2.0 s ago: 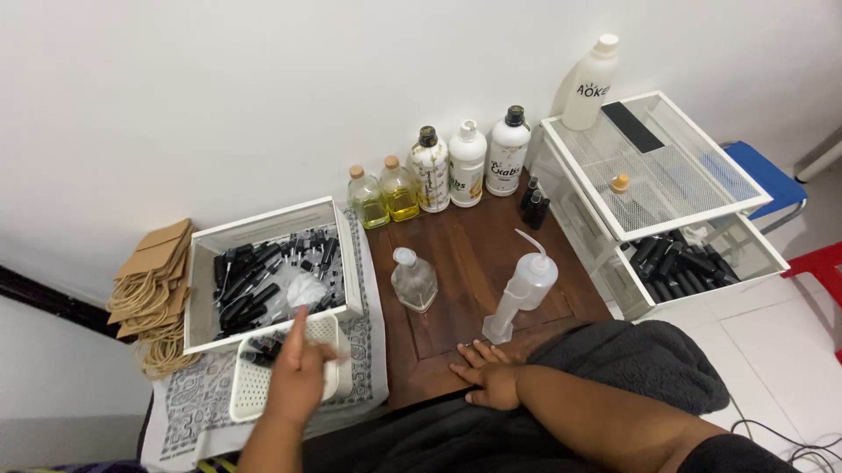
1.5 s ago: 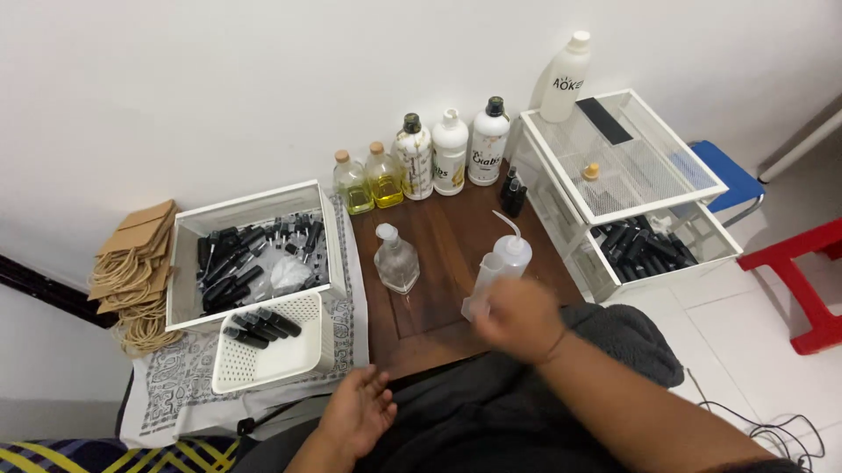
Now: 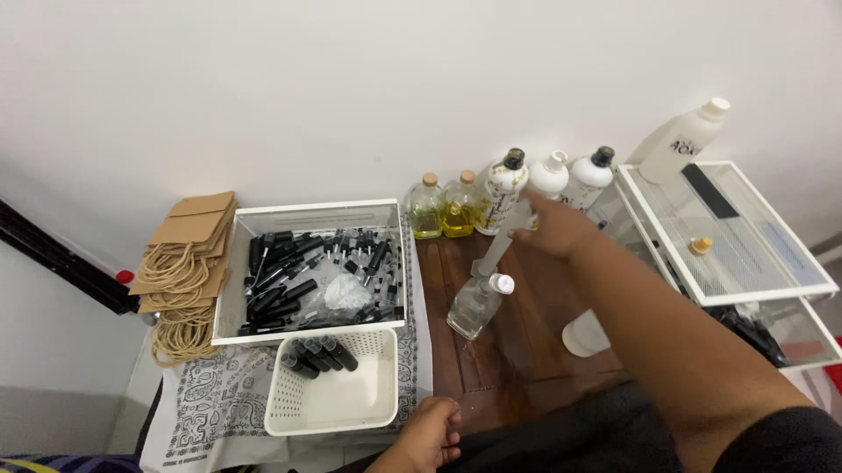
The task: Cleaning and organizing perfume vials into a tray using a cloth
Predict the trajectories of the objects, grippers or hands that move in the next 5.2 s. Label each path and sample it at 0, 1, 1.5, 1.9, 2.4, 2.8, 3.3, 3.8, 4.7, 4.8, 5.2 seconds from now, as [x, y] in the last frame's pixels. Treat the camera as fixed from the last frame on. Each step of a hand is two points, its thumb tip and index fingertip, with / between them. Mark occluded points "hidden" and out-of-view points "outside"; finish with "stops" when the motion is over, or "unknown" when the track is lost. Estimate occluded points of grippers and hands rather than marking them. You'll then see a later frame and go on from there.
plastic squeeze bottle with bent spout: [583, 335] [568, 288] [537, 275] stops
bunch of three black vials: [598, 247] [598, 247] [598, 247] [589, 239] [595, 263] [667, 229] [402, 359] [391, 365] [358, 353] stops
right hand: [515, 232]/[528, 189] [562, 301]/[594, 263] [554, 292]/[565, 242] [580, 224]/[610, 217] [603, 229]/[613, 231] [651, 176]/[628, 180] [351, 353]/[357, 336] [343, 351]/[355, 341] [323, 318]/[330, 305] [323, 319]/[328, 307] [348, 335]/[349, 320]

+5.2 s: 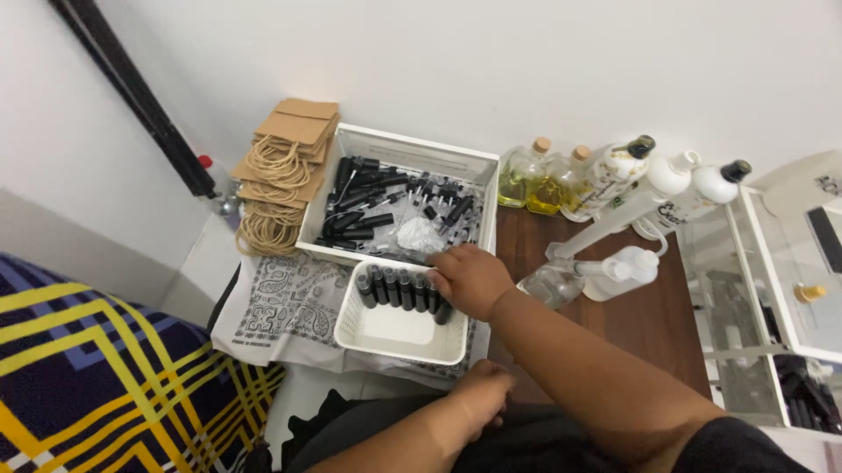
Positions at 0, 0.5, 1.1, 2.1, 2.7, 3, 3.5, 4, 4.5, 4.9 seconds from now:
white mesh drawer of vials: [796, 392] [796, 392] [796, 392] [796, 392] [796, 392] [796, 392] [796, 392] [809, 406] [820, 420] [811, 422]
clear vial with white label: hidden hidden hidden hidden [831, 394] [806, 392] hidden hidden hidden [763, 399]
left hand: [511, 382]/[511, 381] [511, 383]/[508, 378] [462, 366]/[458, 362] [459, 373]/[452, 369] [453, 371]/[450, 367] [457, 371]/[455, 365] [458, 378]/[457, 375] [466, 381]/[463, 380] [460, 379]/[457, 377] [556, 413]/[545, 398]
right hand: [434, 275]/[435, 261] [581, 375]/[609, 381] [839, 415]/[827, 405] [775, 360]/[792, 364] outside outside outside [803, 431]/[811, 440] [822, 458]/[830, 458] [815, 458]/[833, 459]

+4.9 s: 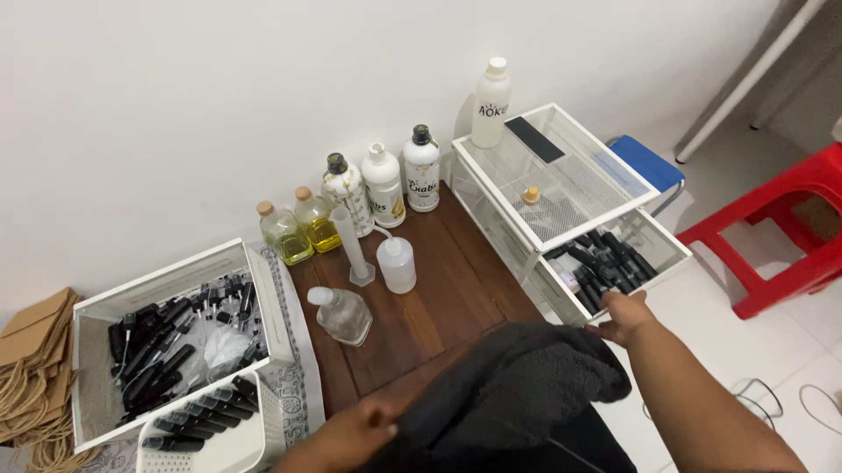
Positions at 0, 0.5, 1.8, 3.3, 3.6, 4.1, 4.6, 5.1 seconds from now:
white mesh drawer of vials: [609, 269] [605, 257] [630, 293] [700, 297] [626, 313] [616, 319] [541, 350] [512, 342]
left hand: [393, 423]/[388, 412] [534, 289]/[526, 269] [527, 264]/[548, 226] outside outside [481, 456]/[488, 443] [394, 415]/[420, 393] [420, 428]/[422, 417]
right hand: [604, 304]/[623, 293] [597, 292]/[640, 286] [651, 360]/[668, 343] [827, 431]/[786, 396] [731, 444]/[716, 388] [713, 449]/[700, 394] [668, 408]/[643, 340] [624, 367]/[598, 312]

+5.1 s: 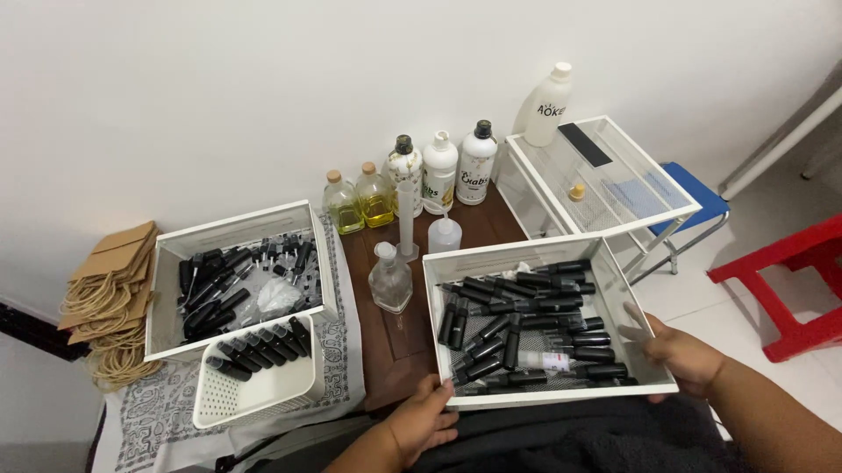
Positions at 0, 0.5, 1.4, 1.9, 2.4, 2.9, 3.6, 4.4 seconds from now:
white mesh drawer of vials: [539, 322] [522, 328] [502, 327] [502, 319] stops
black perfume vial: hidden hidden hidden hidden hidden hidden [468, 348] [420, 396]
left hand: [447, 380]/[446, 377] [452, 396]/[442, 386] [445, 403]/[440, 395] [445, 395]/[438, 385] [378, 373]/[380, 370] [393, 388]/[392, 380] [374, 371]/[378, 364] [424, 405]/[423, 373]
right hand: [645, 357]/[625, 307] [617, 354]/[599, 309] [588, 320]/[588, 316] [593, 321]/[591, 311] [532, 341]/[523, 326] [474, 375]/[459, 358] [480, 358]/[471, 339] [436, 410]/[419, 380]

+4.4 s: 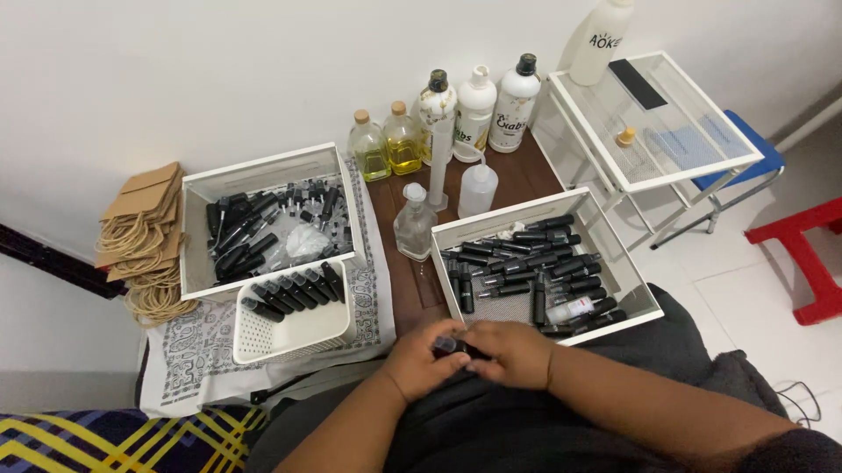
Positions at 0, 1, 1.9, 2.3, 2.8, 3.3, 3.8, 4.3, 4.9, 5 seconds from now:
black perfume vial: [458, 347] [330, 299] [310, 280] [413, 290] [412, 324] [419, 341] [430, 361] [419, 349] [490, 285] [490, 318]
small white wiping cloth: [513, 229] [513, 229] [522, 232] [441, 301] [435, 337] [443, 352] [437, 359] [438, 363] [502, 300] [514, 303]
left hand: [462, 355]/[461, 325] [342, 300]/[332, 292] [324, 278]/[316, 275] [408, 295]/[406, 278] [407, 315]/[417, 311] [403, 312]/[423, 305] [408, 310]/[433, 306] [384, 314]/[424, 322] [426, 316]/[419, 303] [402, 308]/[394, 295]
right hand: [473, 360]/[457, 331] [485, 330]/[478, 318] [520, 234]/[521, 220] [453, 298]/[449, 281] [436, 324]/[435, 325] [436, 334]/[440, 339] [430, 343]/[432, 349] [426, 369]/[429, 357] [485, 303]/[502, 311] [500, 300]/[514, 312]

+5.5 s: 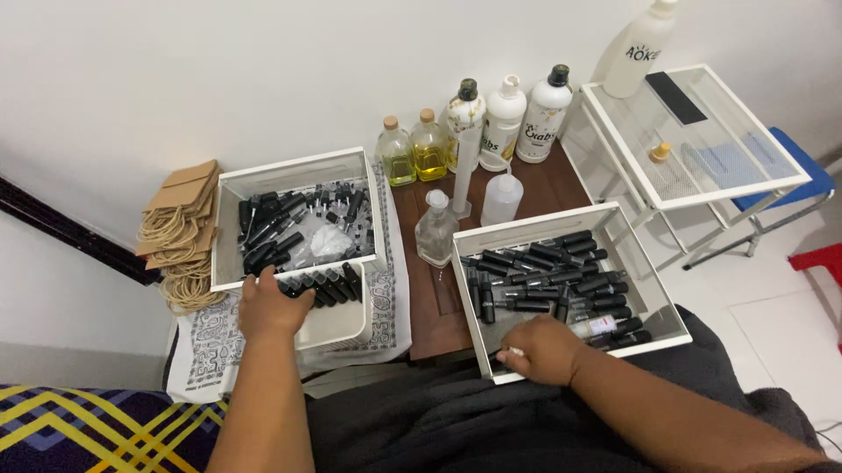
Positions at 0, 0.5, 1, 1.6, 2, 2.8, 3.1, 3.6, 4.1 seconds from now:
handful of black vials: hidden hidden [319, 290] [332, 275] [336, 280] [332, 277] [300, 257] [494, 302] [495, 298]
left hand: [307, 292]/[266, 272] [274, 318]/[250, 306] [306, 294]/[274, 282] [355, 286]/[321, 270] [354, 285]/[332, 277] [340, 278]/[325, 285] [318, 252]/[304, 260] [495, 277]/[484, 275] [408, 260]/[402, 258]

